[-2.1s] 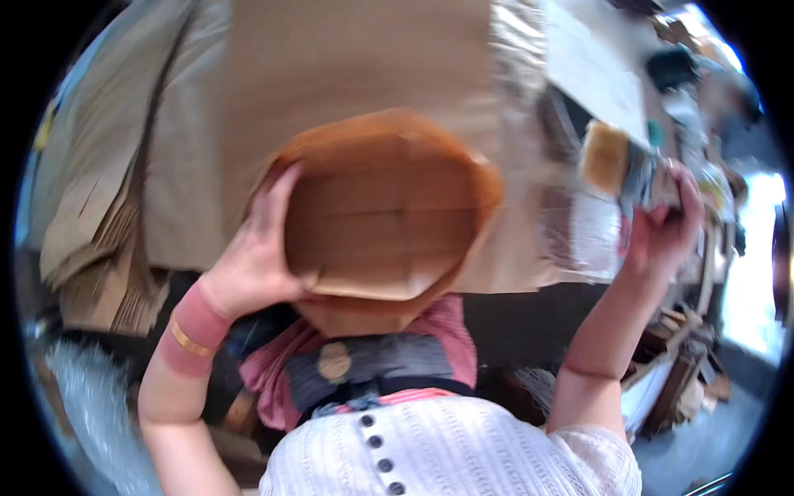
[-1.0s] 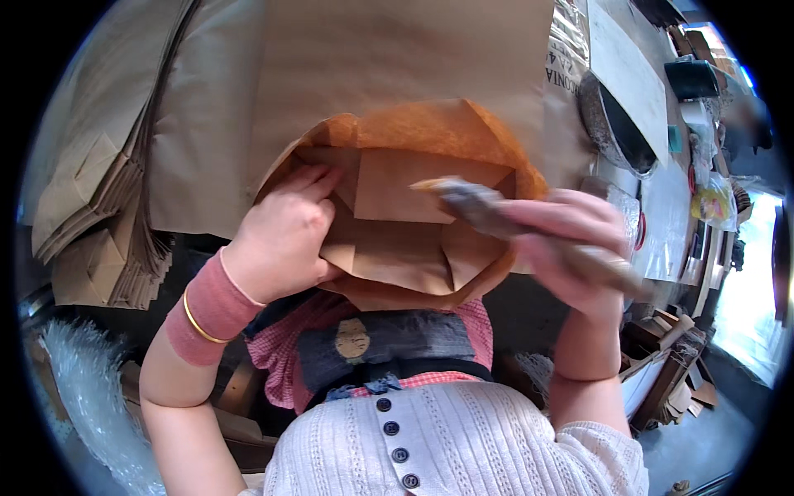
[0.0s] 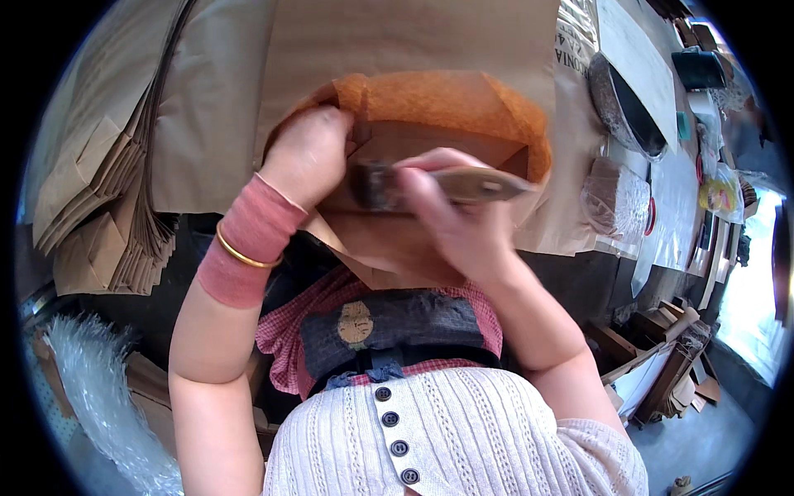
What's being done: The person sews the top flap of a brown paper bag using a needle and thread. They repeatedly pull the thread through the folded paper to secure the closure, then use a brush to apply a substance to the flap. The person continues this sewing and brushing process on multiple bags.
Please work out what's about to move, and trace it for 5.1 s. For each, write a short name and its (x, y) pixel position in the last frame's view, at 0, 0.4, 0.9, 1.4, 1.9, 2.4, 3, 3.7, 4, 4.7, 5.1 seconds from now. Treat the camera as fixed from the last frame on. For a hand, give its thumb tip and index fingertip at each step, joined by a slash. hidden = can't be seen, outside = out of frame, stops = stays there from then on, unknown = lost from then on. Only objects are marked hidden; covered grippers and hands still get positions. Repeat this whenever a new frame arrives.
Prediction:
wooden-handled glue brush: (428, 186) (435, 204) (530, 202) (495, 94) (460, 76) (471, 108) (464, 106) (506, 98) (513, 101) (491, 89) (514, 248)
brown paper bag: (409, 112) (407, 111) (415, 111) (395, 105) (390, 111) (374, 96) (382, 86) (409, 69) (406, 76) (410, 90) (413, 92)
left hand: (347, 142)/(339, 139) (358, 152)/(350, 147) (353, 139)/(348, 140) (347, 140)/(349, 144) (328, 126)/(330, 132) (224, 136)/(213, 99) (263, 122)/(254, 98) (364, 63)/(360, 75) (359, 67)/(340, 80) (364, 157)/(354, 100) (362, 157)/(366, 95)
right hand: (417, 172)/(416, 179) (418, 198)/(422, 188) (521, 193)/(522, 187) (545, 127)/(523, 98) (505, 106)/(480, 83) (509, 117)/(483, 92) (508, 114)/(481, 93) (541, 107)/(515, 81) (547, 107)/(526, 84) (535, 97)/(502, 77) (516, 246)/(506, 232)

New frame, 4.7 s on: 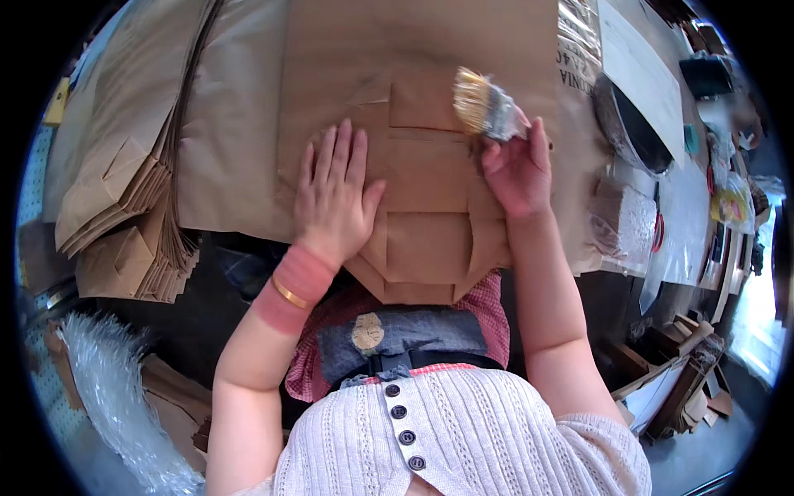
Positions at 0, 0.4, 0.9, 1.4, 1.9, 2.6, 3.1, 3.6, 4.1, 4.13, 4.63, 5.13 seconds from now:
wooden-handled glue brush: (496, 114) (516, 270) (482, 306) (533, 240) (470, 233) (507, 279) (488, 308) (519, 283) (508, 103) (505, 102) (400, 98) (409, 85)
brown paper bag: (419, 118) (422, 120) (424, 118) (428, 103) (425, 105) (426, 119) (429, 125) (430, 110) (422, 104) (422, 106) (414, 103) (414, 59)
left hand: (378, 182)/(367, 128) (376, 182)/(378, 124) (382, 185)/(380, 125) (381, 170)/(391, 112) (378, 145)/(389, 109) (376, 137)/(388, 107) (375, 139)/(388, 109) (369, 149)/(379, 118) (360, 186)/(381, 147) (360, 186)/(381, 146) (371, 189)/(363, 152) (376, 187)/(369, 152)
right hand: (539, 121)/(506, 103) (517, 268)/(508, 255) (479, 308)/(473, 295) (525, 250)/(523, 230) (457, 225)/(455, 218) (486, 270)/(486, 268) (483, 314)/(470, 296) (517, 284)/(515, 266) (495, 103)/(495, 102) (492, 96)/(493, 96) (385, 89)/(400, 99) (403, 66)/(419, 84)

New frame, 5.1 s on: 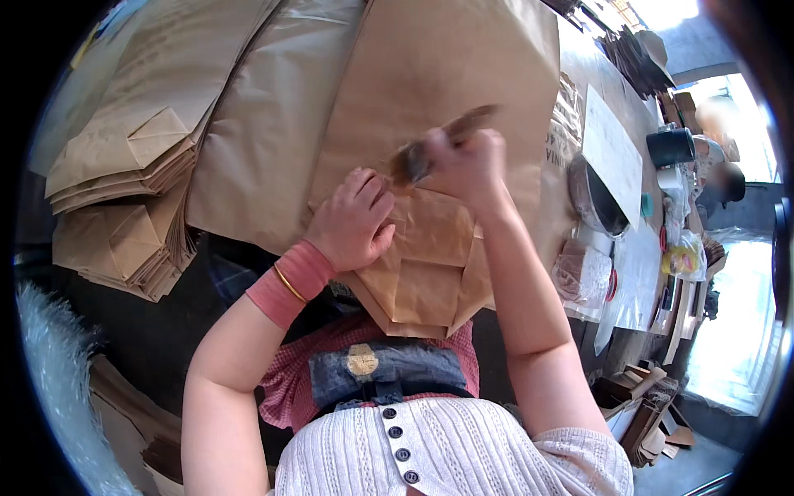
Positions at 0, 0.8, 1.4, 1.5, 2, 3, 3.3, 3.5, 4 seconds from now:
wooden-handled glue brush: (434, 146) (525, 190) (597, 262) stops
brown paper bag: (440, 124) (446, 148) (426, 148) (425, 153) (428, 169) (431, 181) (434, 173) (429, 174) (428, 167)
left hand: (385, 228)/(385, 196) (378, 224)/(379, 194) (354, 169)/(356, 151) (348, 178)/(345, 169) (350, 204)/(354, 196) (344, 278)/(373, 266) (345, 290)/(356, 271) (363, 240)/(354, 236) (385, 200)/(361, 193)
right hand: (435, 130)/(442, 147) (533, 196)/(530, 181) (495, 212)/(493, 202) (492, 215)/(492, 207) (492, 240)/(491, 232) (484, 310)/(481, 285) (474, 295)/(479, 283) (475, 256)/(480, 254) (466, 226)/(483, 231)

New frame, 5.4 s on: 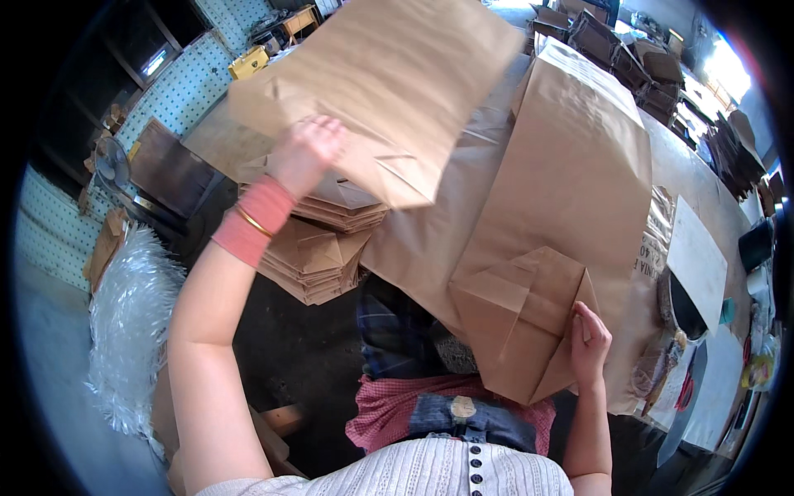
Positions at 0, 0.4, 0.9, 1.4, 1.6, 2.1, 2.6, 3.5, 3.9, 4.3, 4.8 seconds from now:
brown paper bag: (378, 87) (351, 141) (411, 158) stops
brown paper bag: (564, 217) (554, 219) (557, 263) (557, 270) (551, 273) (566, 275) (568, 283) (557, 275) stops
left hand: (328, 151)/(340, 131) (292, 188)/(305, 175) (499, 283)/(498, 257) (485, 325)/(513, 286) (490, 350)/(504, 287) (505, 282)/(512, 252) (505, 283)/(516, 266) (505, 274)/(515, 268) (509, 276)/(517, 271) stops
right hand: (576, 320)/(578, 305) (571, 326)/(573, 310) (571, 321)/(586, 301) (552, 346)/(558, 312) (520, 359)/(555, 310) (574, 340)/(578, 331) (528, 309)/(529, 304) (512, 285)/(515, 289) (515, 285)/(517, 286) (513, 288)/(515, 289) (518, 299)/(519, 297)

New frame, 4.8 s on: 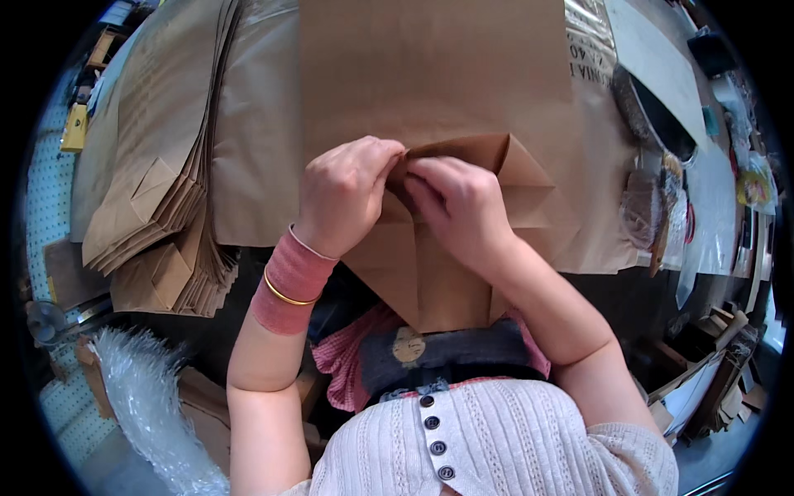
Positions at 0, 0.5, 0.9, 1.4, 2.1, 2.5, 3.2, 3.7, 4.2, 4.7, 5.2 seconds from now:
brown paper bag: (440, 124) (436, 130) (431, 133) (427, 132) (430, 129) (427, 131) (428, 128) (424, 129) (423, 127) (417, 132) (412, 134)
left hand: (391, 157)/(394, 154) (397, 158)/(401, 155) (398, 160)/(404, 153) (400, 165)/(407, 149) (399, 170)/(406, 152) (401, 171)/(407, 152) (402, 171)/(407, 154) (398, 169)/(400, 159) (391, 173)/(398, 158) (394, 172)/(400, 163) (398, 166)/(397, 161)
right hand: (414, 184)/(414, 180) (473, 191)/(462, 165) (464, 174)/(448, 145) (455, 169)/(433, 149) (472, 170)/(457, 137) (454, 181)/(435, 156) (447, 175)/(431, 152) (422, 171)/(427, 167) (421, 170)/(427, 171) (424, 185)/(418, 169) (415, 176)/(421, 173)

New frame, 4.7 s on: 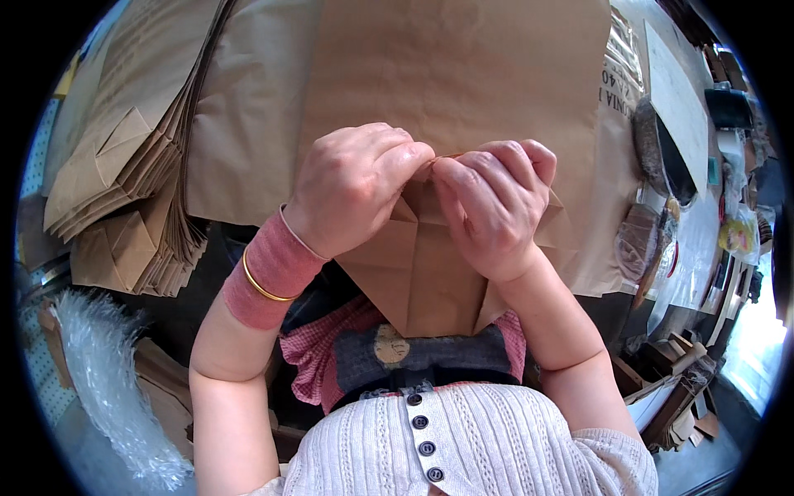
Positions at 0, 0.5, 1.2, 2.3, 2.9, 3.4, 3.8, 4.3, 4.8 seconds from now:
left hand: (412, 163)/(423, 155) (419, 157)/(420, 152) (419, 161)/(418, 156) (418, 148)/(410, 145) (406, 158)/(410, 152) (396, 152)/(402, 144) (404, 158)/(406, 154) (402, 160)/(403, 156) (418, 162)/(417, 157)
right hand: (443, 184)/(443, 166) (437, 173)/(447, 171) (441, 181)/(441, 173) (437, 185)/(436, 177) (434, 171)/(439, 169) (444, 163)/(446, 165) (433, 168)/(440, 168) (436, 191)/(435, 178) (444, 185)/(447, 175)

